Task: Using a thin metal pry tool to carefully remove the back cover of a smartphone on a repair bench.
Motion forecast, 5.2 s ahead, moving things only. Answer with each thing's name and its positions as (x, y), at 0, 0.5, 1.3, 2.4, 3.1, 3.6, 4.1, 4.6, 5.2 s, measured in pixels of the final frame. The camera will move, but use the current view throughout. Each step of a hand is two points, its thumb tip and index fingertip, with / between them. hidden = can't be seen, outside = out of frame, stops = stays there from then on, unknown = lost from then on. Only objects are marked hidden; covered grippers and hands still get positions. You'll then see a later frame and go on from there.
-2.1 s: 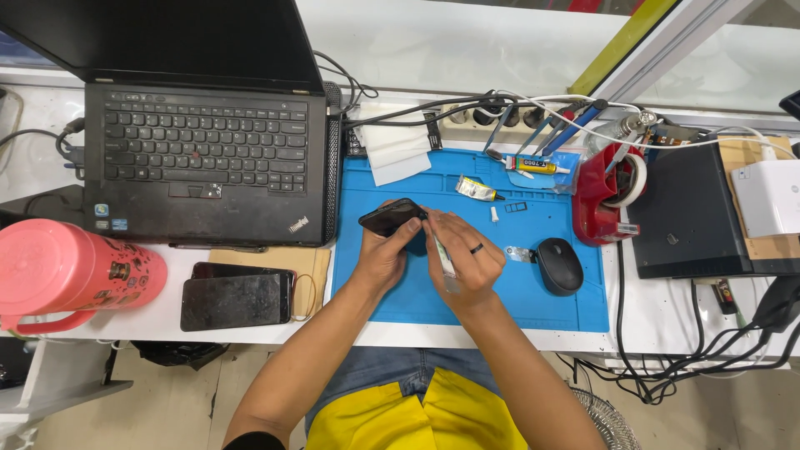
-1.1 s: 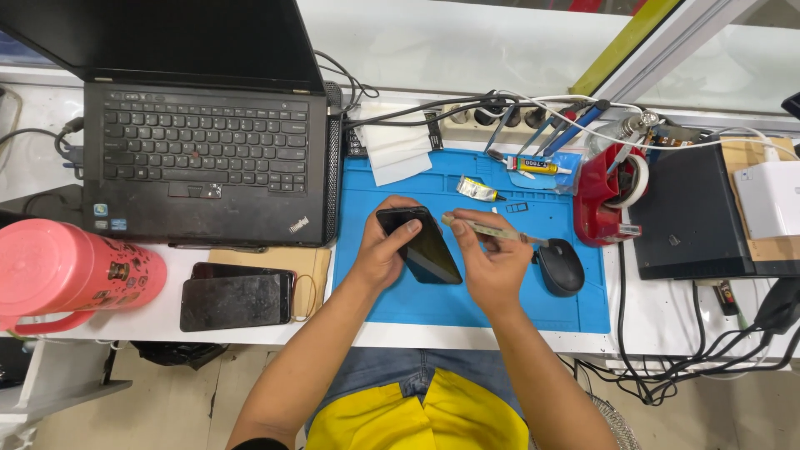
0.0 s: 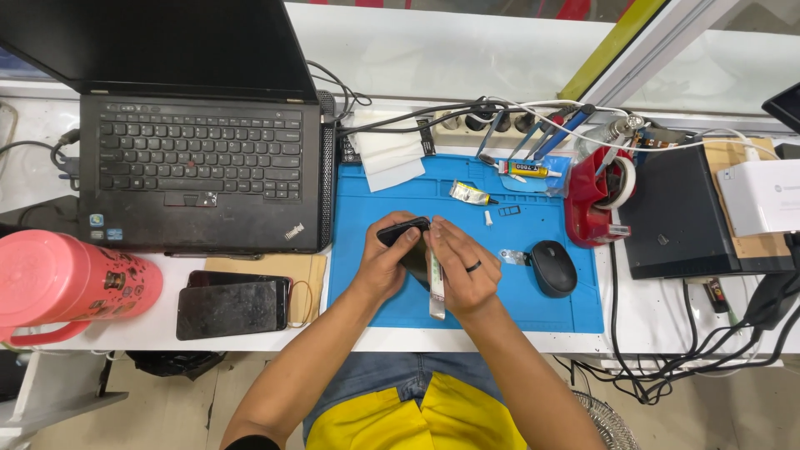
black smartphone: (411, 247) (420, 256) (420, 258) (415, 259) (420, 247) (432, 237) (438, 249) (436, 250) (419, 247)
thin metal pry tool: (436, 278) (473, 255) (485, 217) (447, 289) (491, 254) (516, 242) (496, 221) (481, 227) (439, 297)
left hand: (418, 226)/(421, 229) (422, 228)/(424, 231) (423, 230)/(426, 232) (425, 237)/(429, 236) (438, 247)/(442, 235) (424, 231)/(429, 225) (440, 241)/(446, 240) (440, 242)/(447, 238) (429, 240)/(440, 238)
right hand: (426, 232)/(425, 229) (442, 239)/(443, 233) (445, 219)/(440, 214) (431, 239)/(424, 238) (469, 230)/(450, 219) (495, 214)/(479, 197) (457, 223)/(454, 219) (445, 225)/(441, 222) (424, 248)/(421, 251)

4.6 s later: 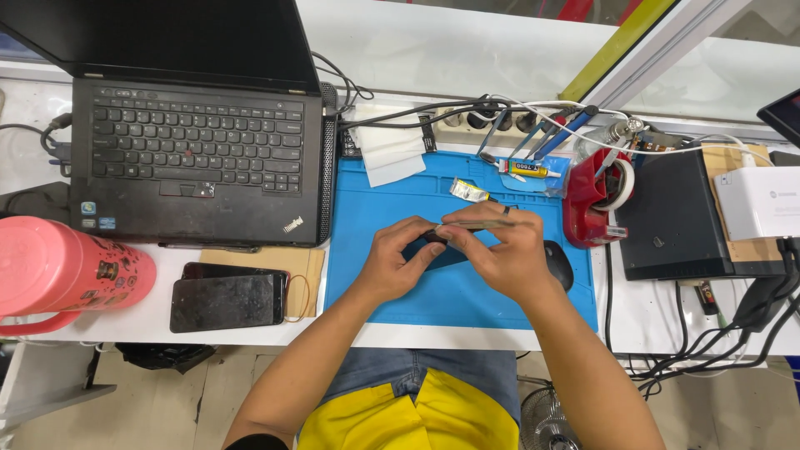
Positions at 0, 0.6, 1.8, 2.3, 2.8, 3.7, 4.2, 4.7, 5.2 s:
black smartphone: (436, 247) (419, 244) (431, 237) (442, 246) (418, 230) (400, 231) (388, 232) (384, 239) (396, 242)
thin metal pry tool: (482, 225) (439, 294) (490, 264) (501, 280) (500, 297) (524, 257) (463, 312) (491, 312) (521, 312)
left hand: (441, 239)/(448, 235) (430, 237)/(441, 235) (432, 232)/(427, 217) (442, 242)/(444, 222) (437, 241)/(415, 212) (440, 244)/(391, 208) (431, 242)/(384, 211) (436, 253)/(381, 215) (418, 246)/(388, 217)
right hand: (447, 223)/(443, 219) (425, 245)/(423, 248) (451, 234)/(450, 218) (460, 245)/(456, 233) (454, 268)/(470, 239) (471, 256)/(474, 248) (448, 268)/(446, 265) (451, 275)/(451, 270) (470, 280)/(470, 280)

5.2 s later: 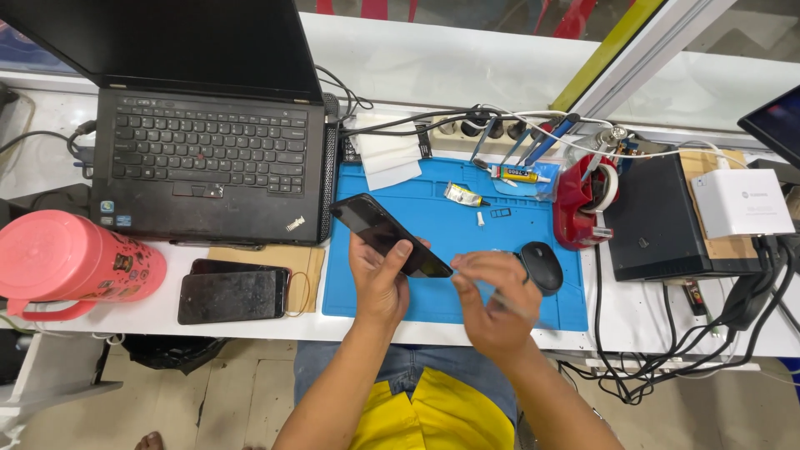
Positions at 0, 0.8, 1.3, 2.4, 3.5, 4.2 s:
black smartphone: (391, 238) (399, 251) (391, 245) (396, 242) (411, 241) (404, 245)
black phone back cover: hidden hidden hidden hidden (417, 238) (445, 217)
thin metal pry tool: (505, 300) (502, 253) (459, 300) (486, 223) (442, 238) (442, 238)
left hand: (411, 241)/(384, 215) (431, 252)/(413, 243) (423, 240)/(409, 236) (400, 231)/(372, 203) (418, 258)/(391, 192) (388, 246)/(401, 212)
right hand: (458, 271)/(458, 271) (454, 251)/(458, 241) (432, 259)/(427, 255) (463, 241)/(459, 238) (440, 277)/(435, 252) (487, 236)/(461, 232)

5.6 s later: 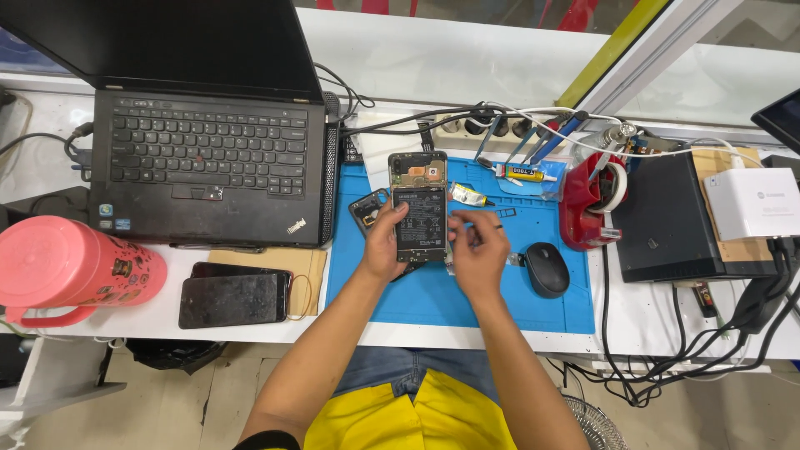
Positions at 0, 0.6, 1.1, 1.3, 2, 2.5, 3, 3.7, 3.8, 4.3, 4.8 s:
black smartphone: (419, 207) (400, 196) (394, 193) (396, 197) (405, 204) (411, 199) (410, 206) stops
thin metal pry tool: (449, 254) (449, 254) (445, 251) (462, 250) (470, 234) (478, 222) (489, 215) (468, 233) (468, 235) (488, 224) (439, 242)
left hand: (413, 205)/(431, 188) (401, 197)/(408, 179) (392, 195)/(403, 175) (397, 199)/(411, 179) (409, 208)/(423, 192) (414, 202)/(423, 187) (418, 203)/(427, 189) (410, 198)/(418, 185) (411, 198)/(420, 185) (413, 203)/(422, 190) (413, 202)/(424, 191)
right hand: (459, 223)/(453, 215) (510, 198)/(503, 193) (444, 251)/(449, 249) (471, 238)/(470, 239) (476, 228)/(476, 224) (469, 219)/(477, 213) (487, 215)/(479, 208) (458, 221)/(465, 217) (455, 222)/(462, 218) (484, 212)/(483, 211) (447, 240)/(451, 228)

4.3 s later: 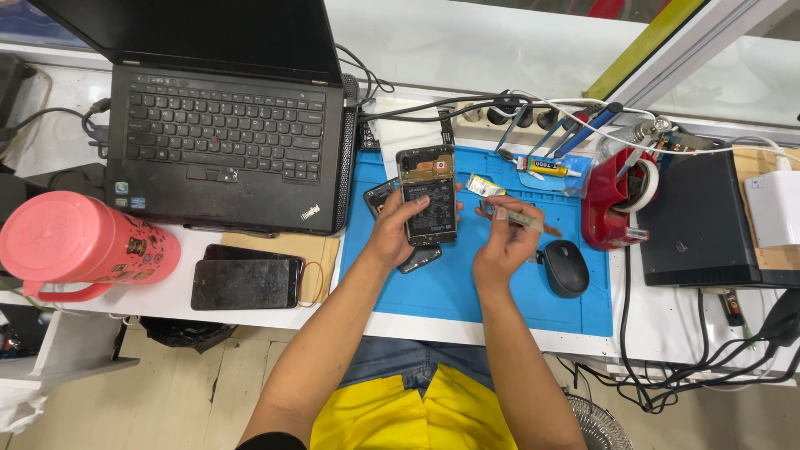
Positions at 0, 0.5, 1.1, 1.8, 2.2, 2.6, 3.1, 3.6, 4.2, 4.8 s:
black smartphone: (428, 196) (426, 195) (437, 199) (439, 202) (444, 207) (447, 220) (439, 214) (422, 203) (428, 208) (432, 211)
thin metal pry tool: (519, 219) (461, 235) (464, 237) (470, 242) stops
thin metal tweezers: (510, 127) (510, 127) (510, 127) (510, 127) (510, 127) (510, 127) (510, 127) (510, 127) (517, 121) (497, 148)
left hand: (433, 192)/(443, 179) (433, 192)/(445, 181) (436, 200)/(446, 184) (438, 201)/(447, 185) (442, 201)/(448, 180) (460, 216)/(454, 175) (442, 194)/(457, 183) (421, 183)/(433, 169) (430, 189)/(441, 176) (434, 192)/(445, 176)
right hand: (507, 205)/(505, 205) (465, 233)/(470, 221) (464, 189)/(464, 180) (462, 191)/(469, 185) (468, 197)/(471, 183) (470, 211)/(475, 204) (501, 212)/(497, 208) (501, 215)/(497, 210) (494, 161)/(489, 156) (500, 155)/(497, 154)

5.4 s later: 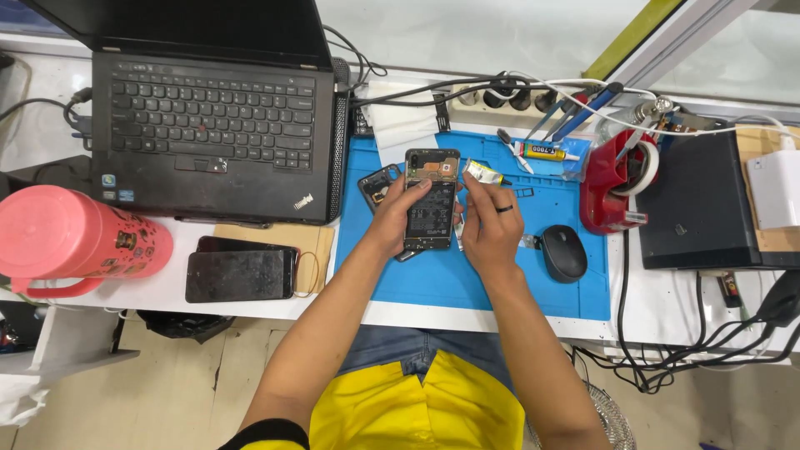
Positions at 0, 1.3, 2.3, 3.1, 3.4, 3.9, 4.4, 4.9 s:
black smartphone: (430, 199) (433, 204) (435, 207) (430, 204) (421, 196) stops
thin metal tweezers: (468, 170) (470, 196) (508, 204) (493, 203) (487, 197) (473, 193) (472, 198) (467, 192)
left hand: (448, 176)/(434, 163) (433, 187)/(443, 180) (444, 204)/(455, 183) (437, 202)/(446, 176) (426, 195)/(435, 168) (418, 192)/(426, 160) (415, 191)/(427, 160) (425, 194)/(432, 164)
right hand: (481, 195)/(464, 176) (475, 202)/(467, 194) (487, 191)/(484, 194) (482, 197)/(482, 195) (486, 205)/(485, 204) (490, 201)/(489, 197) (474, 201)/(474, 186) (481, 204)/(471, 189)

